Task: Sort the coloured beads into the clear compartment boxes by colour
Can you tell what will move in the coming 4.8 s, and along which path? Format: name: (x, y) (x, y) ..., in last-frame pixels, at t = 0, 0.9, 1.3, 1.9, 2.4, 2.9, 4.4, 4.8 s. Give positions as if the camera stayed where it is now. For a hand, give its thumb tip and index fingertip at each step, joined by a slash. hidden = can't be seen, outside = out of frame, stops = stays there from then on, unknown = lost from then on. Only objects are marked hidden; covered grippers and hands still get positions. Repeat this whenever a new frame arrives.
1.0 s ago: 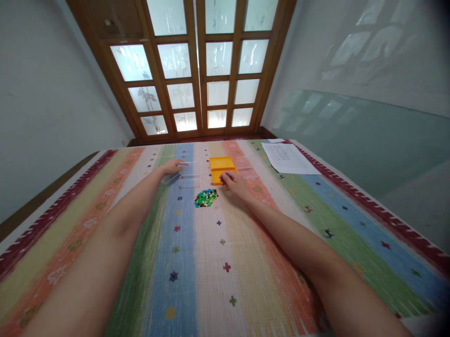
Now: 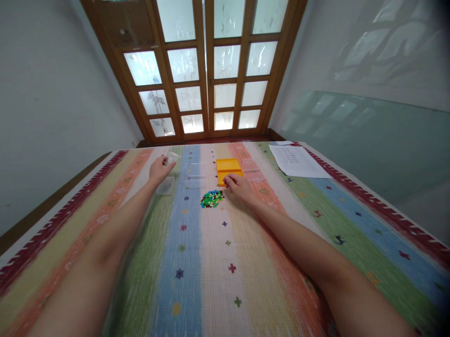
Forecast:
small clear hinged box: (171, 159) (207, 182) (214, 186) (218, 188) (221, 185) (213, 175) stops
left hand: (174, 164)/(170, 162) (213, 185)/(207, 185) (216, 191)/(213, 188) (214, 195)/(213, 176) (215, 196)/(221, 180) (210, 183)/(210, 171) (208, 185)/(208, 182) (206, 182)/(207, 179)
right hand: (226, 179)/(224, 184) (214, 187)/(211, 182) (223, 179)/(217, 174) (226, 172)/(223, 174) (227, 170)/(225, 174) (235, 166)/(232, 169) (248, 176)/(244, 176) (240, 183)/(240, 178)

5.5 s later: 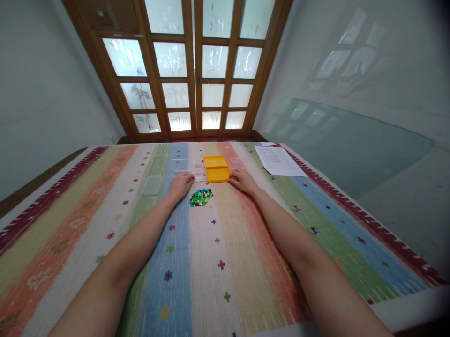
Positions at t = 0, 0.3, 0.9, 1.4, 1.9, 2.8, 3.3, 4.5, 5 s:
large clear hinged box: (153, 185) (153, 185) (153, 185) (153, 185) (153, 185) (153, 185) (153, 185) (153, 182) (193, 182)
left hand: (193, 181)/(194, 180) (193, 181)/(194, 180) (192, 181)/(194, 180) (192, 180)/(194, 180) (192, 180)/(194, 178) (192, 181)/(195, 176) (192, 181)/(195, 175) (159, 187)/(150, 175) (196, 190)/(192, 175)
right hand: (229, 180)/(229, 179) (229, 180)/(230, 180) (228, 180)/(230, 181) (228, 180)/(231, 181) (229, 176)/(228, 171) (231, 177)/(230, 167) (230, 176)/(228, 167) (225, 174)/(222, 172) (203, 193)/(198, 186)

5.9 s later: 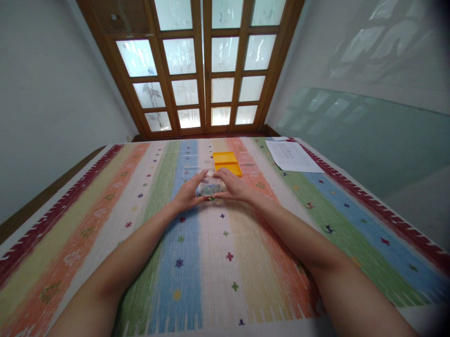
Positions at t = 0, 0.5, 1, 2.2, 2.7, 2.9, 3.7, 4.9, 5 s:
large clear hinged box: (210, 185) (209, 184) (209, 176) (211, 184) (167, 162) (170, 167) stops
left hand: (209, 197)/(207, 171) (206, 193)/(208, 170) (200, 181)/(199, 179) (194, 186)/(191, 191) (164, 169)/(163, 171) (164, 174)/(164, 175) (166, 177)/(168, 174) (175, 174)/(176, 168) (175, 173)/(176, 168)
right hand: (212, 197)/(212, 180) (211, 193)/(216, 184) (221, 176)/(219, 177) (218, 178)/(213, 172) (222, 175)/(218, 174) (221, 178)/(218, 178) (223, 180)/(220, 182) (220, 184)/(217, 185) (220, 184)/(216, 184)

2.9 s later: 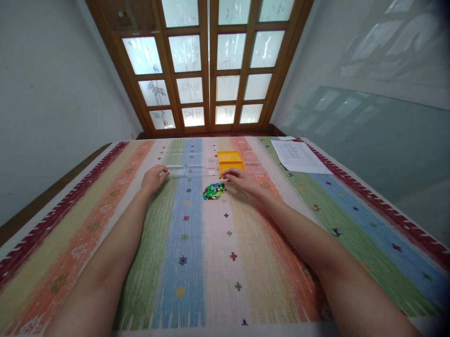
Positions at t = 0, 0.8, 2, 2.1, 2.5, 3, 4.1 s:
left hand: (168, 172)/(168, 173) (170, 175)/(172, 172) (179, 172)/(180, 166) (180, 171)/(180, 166) (216, 200)/(221, 184) (228, 191)/(231, 187) (223, 197)/(224, 181)
right hand: (226, 177)/(223, 177) (227, 179)/(224, 181) (225, 183)/(221, 184) (225, 183)/(220, 183) (230, 177)/(226, 177) (235, 172)/(231, 173) (232, 175)/(228, 175)

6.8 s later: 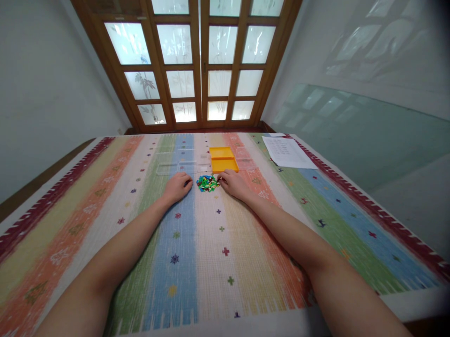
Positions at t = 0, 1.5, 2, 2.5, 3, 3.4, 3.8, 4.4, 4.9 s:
green bead: hidden hidden hidden hidden hidden (190, 169) (165, 163) (167, 166) (168, 169)
left hand: (192, 182)/(192, 184) (199, 181)/(200, 180) (197, 180)/(199, 181) (205, 182)/(205, 182) (204, 182)/(205, 182) (187, 171)/(187, 172) (162, 165)/(162, 166) (166, 165)/(166, 166) (195, 183)/(197, 183)

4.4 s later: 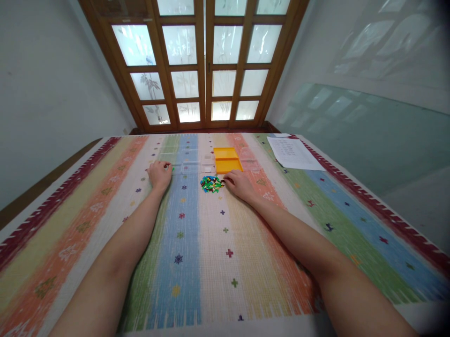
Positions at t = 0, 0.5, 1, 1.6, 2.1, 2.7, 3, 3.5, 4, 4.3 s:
blue bead: hidden hidden hidden hidden hidden (198, 175) (192, 170) stops
left hand: (170, 166)/(171, 166) (198, 183)/(201, 184) (201, 185)/(203, 185) (202, 184)/(204, 184) (201, 181)/(202, 182) (196, 177)/(199, 176) (191, 173)/(193, 170) (187, 170)/(188, 165) stops
right hand: (226, 180)/(224, 181) (225, 181)/(223, 182) (225, 181)/(223, 183) (220, 185)/(216, 179) (220, 190)/(213, 187) (224, 181)/(221, 182) stops

